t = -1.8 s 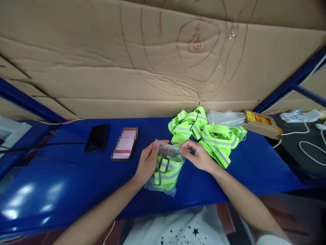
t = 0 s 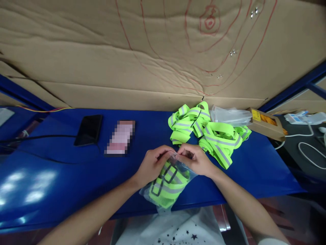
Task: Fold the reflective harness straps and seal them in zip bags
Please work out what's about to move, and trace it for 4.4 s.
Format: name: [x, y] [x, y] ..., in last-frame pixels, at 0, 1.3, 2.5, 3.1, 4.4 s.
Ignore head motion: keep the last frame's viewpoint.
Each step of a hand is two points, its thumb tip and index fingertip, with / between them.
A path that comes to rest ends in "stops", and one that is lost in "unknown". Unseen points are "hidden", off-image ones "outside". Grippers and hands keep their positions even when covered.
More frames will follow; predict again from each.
clear zip bag with folded green harness: [168, 182] [162, 169] hidden [152, 120] [152, 120]
neon green reflective harness with black buckle: [185, 122] [185, 122] [185, 122] [187, 124] [177, 158]
left hand: [173, 152]/[176, 155] [164, 140]/[170, 143] unknown
right hand: [175, 157]/[179, 160] [179, 151]/[182, 155] [195, 146]/[188, 141] [199, 134]/[195, 124] [194, 144]/[196, 131]

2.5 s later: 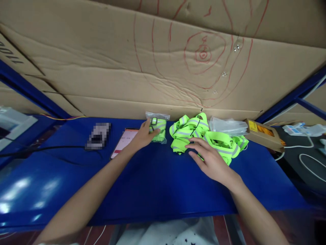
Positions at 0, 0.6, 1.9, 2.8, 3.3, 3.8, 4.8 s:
neon green reflective harness with black buckle: [185, 132] [186, 133] [176, 164] [175, 172] [181, 162] [181, 162] [179, 138]
right hand: [193, 152]/[186, 147] [198, 142]/[194, 133] [192, 151]/[194, 139] [187, 157]/[183, 149] [197, 172]/[189, 147] [183, 160]/[185, 153] [183, 124]/[182, 120]

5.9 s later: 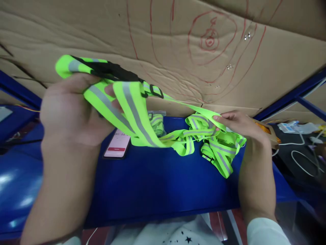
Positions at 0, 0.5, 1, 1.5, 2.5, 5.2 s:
neon green reflective harness with black buckle: [135, 109] [131, 120] [129, 118] [174, 134] [230, 125] [208, 139]
right hand: [214, 121]/[217, 128] [223, 121]/[228, 117] [219, 131]/[210, 121] [187, 154]/[175, 116] unknown

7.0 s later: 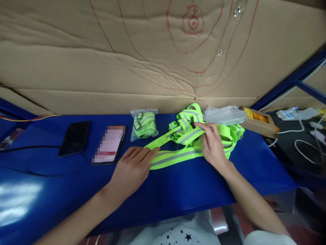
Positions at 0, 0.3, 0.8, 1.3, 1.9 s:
neon green reflective harness with black buckle: [183, 142] [181, 143] [180, 151] [184, 158] [184, 166]
left hand: [149, 161]/[162, 153] [145, 162]/[148, 157] [164, 214]/[172, 183] [187, 134]/[189, 124] [177, 150]/[180, 148]
right hand: [204, 136]/[194, 125] [207, 132]/[197, 124] [197, 187]/[177, 159] [201, 129]/[198, 117] [202, 151]/[189, 131]

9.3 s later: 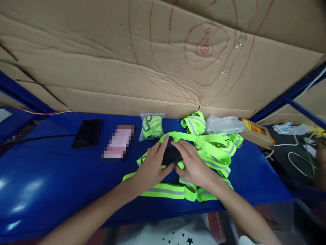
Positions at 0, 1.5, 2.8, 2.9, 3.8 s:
neon green reflective harness with black buckle: [181, 167] [186, 145] [183, 154] [184, 151] [186, 144]
left hand: [171, 161]/[170, 134] [193, 134]/[182, 89] [196, 145]/[194, 139] [198, 148]/[197, 142] [197, 143]/[195, 137]
right hand: [176, 164]/[169, 144] [195, 123]/[192, 112] [186, 127]/[185, 126] [189, 120]/[196, 131] [195, 110]/[196, 118]

